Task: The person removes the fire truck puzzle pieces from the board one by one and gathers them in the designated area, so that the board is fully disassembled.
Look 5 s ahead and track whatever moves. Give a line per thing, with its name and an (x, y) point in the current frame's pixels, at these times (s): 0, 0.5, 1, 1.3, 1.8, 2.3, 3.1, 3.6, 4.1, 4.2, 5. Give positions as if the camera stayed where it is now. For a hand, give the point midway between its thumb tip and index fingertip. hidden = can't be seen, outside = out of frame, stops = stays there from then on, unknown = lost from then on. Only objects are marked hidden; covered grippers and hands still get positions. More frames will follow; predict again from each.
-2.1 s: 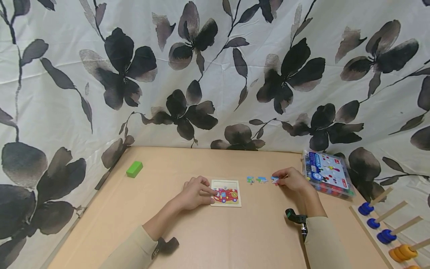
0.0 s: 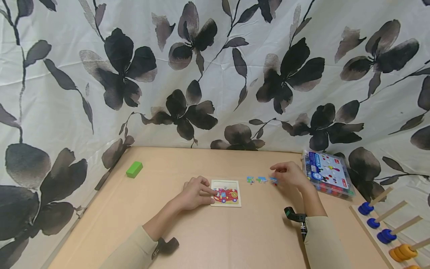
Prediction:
right hand: (272, 172) (262, 172) (255, 175) (250, 176) (239, 178) (232, 182) (223, 189) (220, 191) (218, 193) stops

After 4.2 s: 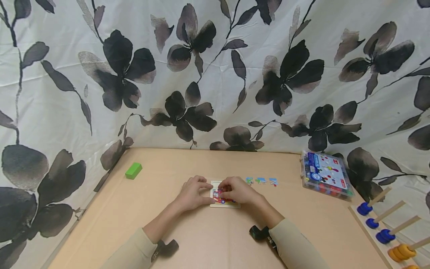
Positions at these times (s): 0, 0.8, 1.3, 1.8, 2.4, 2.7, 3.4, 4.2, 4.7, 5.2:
red puzzle piece with truck windshield: (217, 194) (217, 194) (218, 194) (218, 194) (217, 193) (217, 193) (218, 192) (229, 186) (239, 181) (246, 180)
right hand: (218, 194) (217, 195) (217, 195) (218, 194) (217, 193) (217, 192) (219, 191) (229, 186) (239, 180) (246, 179)

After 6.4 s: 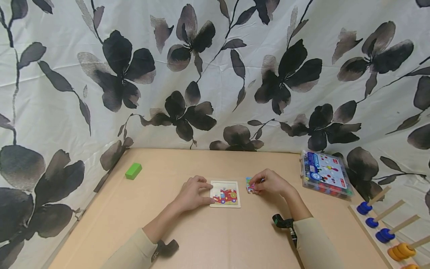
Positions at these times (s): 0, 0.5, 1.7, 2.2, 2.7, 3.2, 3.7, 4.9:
right hand: (252, 188) (252, 189) (251, 190) (252, 188) (248, 184) (241, 182) (231, 186) (223, 192)

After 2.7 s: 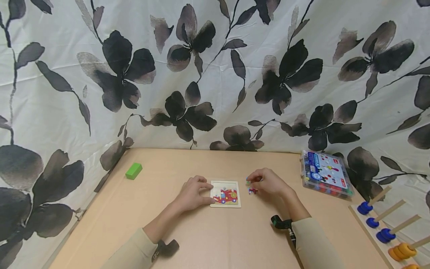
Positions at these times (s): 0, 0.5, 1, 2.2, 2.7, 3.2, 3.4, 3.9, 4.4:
right hand: (248, 184) (241, 183) (231, 186) (223, 192) stops

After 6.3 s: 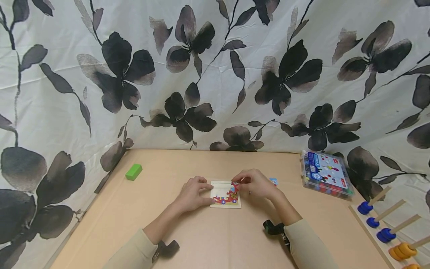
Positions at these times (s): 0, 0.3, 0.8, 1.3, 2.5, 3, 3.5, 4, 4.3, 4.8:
red puzzle piece with blue window: (234, 188) (241, 185) (249, 185) (257, 184) (264, 191) stops
right hand: (233, 185) (239, 183) (248, 182) (257, 181) (263, 188) stops

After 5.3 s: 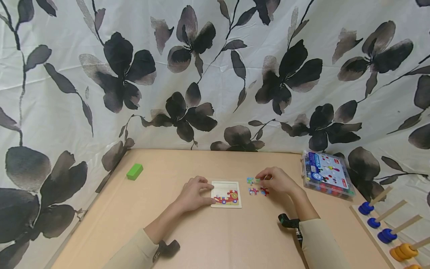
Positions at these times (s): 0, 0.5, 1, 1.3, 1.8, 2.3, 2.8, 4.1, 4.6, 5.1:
right hand: (258, 182) (250, 180) (239, 185) (235, 187) (232, 191) (230, 194) (230, 194) (229, 193) (230, 195) (234, 191)

